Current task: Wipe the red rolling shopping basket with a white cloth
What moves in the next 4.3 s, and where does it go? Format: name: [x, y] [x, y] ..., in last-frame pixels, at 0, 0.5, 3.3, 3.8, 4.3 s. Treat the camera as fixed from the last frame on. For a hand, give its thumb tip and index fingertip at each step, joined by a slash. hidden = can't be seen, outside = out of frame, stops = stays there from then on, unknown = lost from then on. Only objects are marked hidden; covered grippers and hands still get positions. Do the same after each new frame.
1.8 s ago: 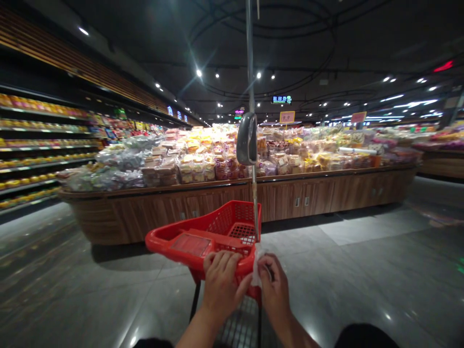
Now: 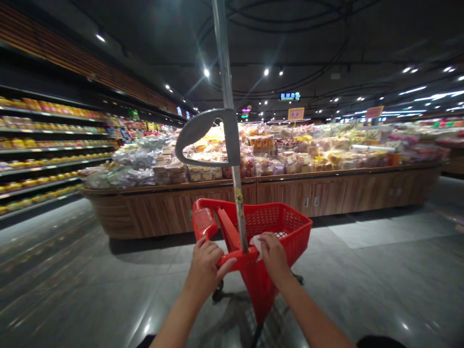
red rolling shopping basket: [257, 237] [263, 244] [261, 251] [270, 257] [267, 255]
white cloth: [257, 246] [270, 249] hidden [225, 223] hidden
left hand: [232, 258]/[222, 265] [225, 253]/[226, 246] [215, 260]/[207, 257] [217, 259]/[209, 254] [216, 258]/[209, 254]
right hand: [261, 245]/[255, 245] [274, 251]/[266, 248] unknown

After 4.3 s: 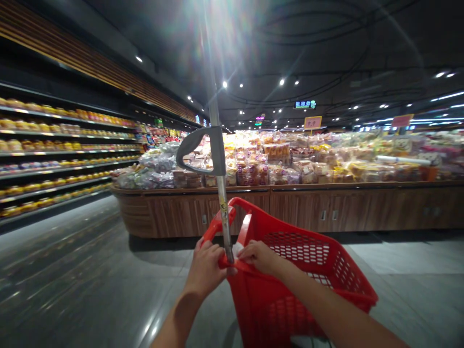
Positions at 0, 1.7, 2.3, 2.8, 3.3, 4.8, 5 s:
white cloth: hidden [281, 343] outside outside outside [301, 276] [306, 291]
left hand: [234, 268]/[227, 263] [278, 327]/[274, 317] [264, 318]/[259, 334] outside outside [237, 259]/[226, 249] [234, 257]/[228, 261]

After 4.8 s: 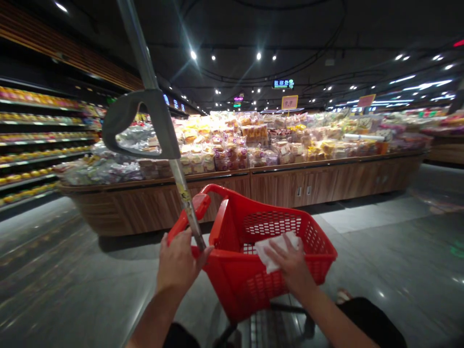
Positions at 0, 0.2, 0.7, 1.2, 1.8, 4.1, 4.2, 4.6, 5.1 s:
red rolling shopping basket: [257, 249] [256, 248] [257, 247] [257, 242] [254, 237] [252, 233] [252, 232] [252, 234] [249, 235]
white cloth: [274, 250] [280, 261] [227, 253] [229, 241] [251, 238] [227, 231] [236, 235] [226, 233] [221, 233]
left hand: [209, 246]/[198, 237] [207, 244]/[201, 249] [208, 240]/[203, 245] [207, 233]/[203, 239] [207, 228]/[204, 232] [204, 222]/[205, 216] [204, 222]/[204, 216] [204, 221]/[201, 219] [201, 221]/[198, 223]
right hand: [286, 261]/[270, 246] [288, 269]/[272, 259] [233, 271]/[224, 246] [232, 253]/[223, 238] [256, 247]/[246, 235] [230, 233]/[228, 235] [238, 234]/[235, 237] [231, 235]/[229, 238] [227, 236]/[224, 239]

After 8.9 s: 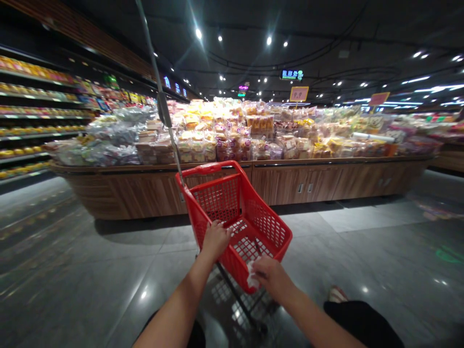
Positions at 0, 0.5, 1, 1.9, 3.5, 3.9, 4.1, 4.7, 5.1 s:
red rolling shopping basket: [236, 222] [231, 224] [230, 223] [229, 229] hidden [230, 230] [229, 229] [233, 226] [234, 225]
white cloth: [252, 274] [246, 274] [246, 273] [275, 247] [257, 261] [241, 265] [238, 266] [249, 256] [251, 246]
left hand: [232, 228]/[228, 235] [229, 231]/[221, 238] [226, 233]/[221, 241] [217, 237]/[219, 244] unknown
right hand: [255, 275]/[255, 277] [249, 275]/[246, 276] [247, 278]/[244, 279] [277, 249]/[273, 247] [260, 262]/[257, 266] [244, 271]/[240, 275] [241, 275]/[237, 278] [245, 269]/[239, 268] [249, 253]/[244, 250]

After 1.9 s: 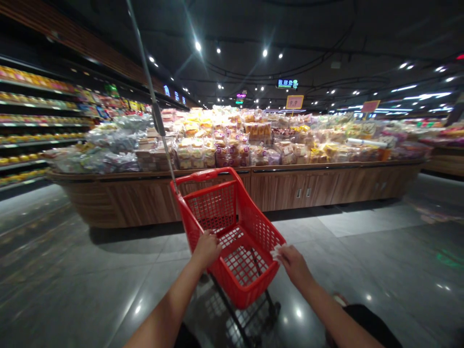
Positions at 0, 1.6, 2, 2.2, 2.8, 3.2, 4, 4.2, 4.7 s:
white cloth: [276, 252] [259, 267] [243, 272] [240, 273] [250, 262] [253, 252] [243, 256] [249, 242] [244, 249]
right hand: [279, 255]/[275, 253] [262, 268]/[259, 273] [246, 278]/[242, 282] [244, 282]/[240, 285] [247, 276]/[241, 275] [251, 259]/[246, 256] [245, 252]/[240, 252] [249, 240]/[244, 238] [249, 249]/[240, 245]

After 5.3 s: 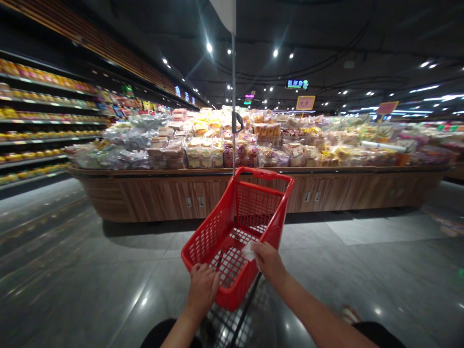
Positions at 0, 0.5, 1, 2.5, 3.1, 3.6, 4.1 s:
white cloth: [249, 251] [276, 210] [281, 206] [262, 230] [235, 253] [248, 248] [258, 237]
left hand: [217, 273]/[219, 285] [206, 274]/[207, 286] [203, 274]/[204, 285] [203, 271]/[203, 283] [221, 266]/[218, 271] [212, 266]/[206, 273] [204, 266]/[199, 273]
right hand: [255, 256]/[247, 253] [275, 213]/[270, 213] [282, 210]/[278, 208] [265, 233]/[262, 234] [236, 262]/[225, 258] [250, 248]/[242, 247] [261, 240]/[253, 239]

